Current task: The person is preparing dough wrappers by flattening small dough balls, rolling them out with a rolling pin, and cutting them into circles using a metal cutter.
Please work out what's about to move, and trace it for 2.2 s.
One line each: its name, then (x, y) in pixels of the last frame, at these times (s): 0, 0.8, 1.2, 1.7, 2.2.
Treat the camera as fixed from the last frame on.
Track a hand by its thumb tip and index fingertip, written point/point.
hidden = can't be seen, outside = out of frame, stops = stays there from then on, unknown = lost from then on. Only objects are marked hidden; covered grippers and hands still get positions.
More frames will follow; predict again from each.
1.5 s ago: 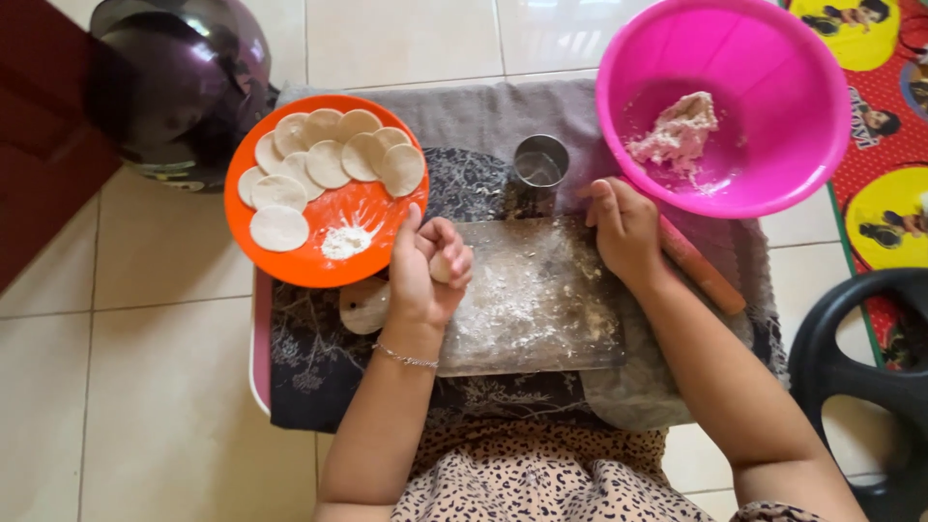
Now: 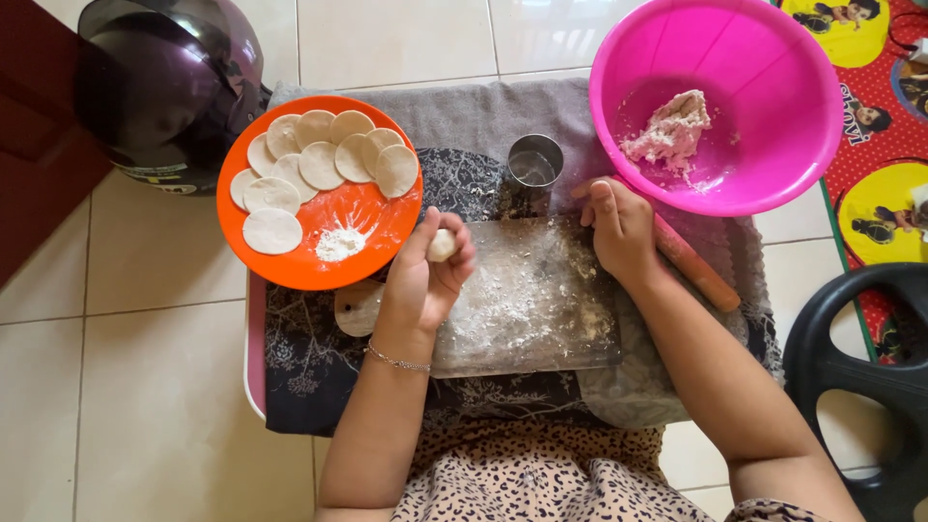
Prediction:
small white dough ball: (441, 245) (435, 245) (428, 240) (418, 235) (431, 235)
left hand: (430, 210)/(459, 217) (423, 210)/(450, 221) (383, 207)/(414, 261) (395, 205)/(435, 225) (409, 206)/(439, 238)

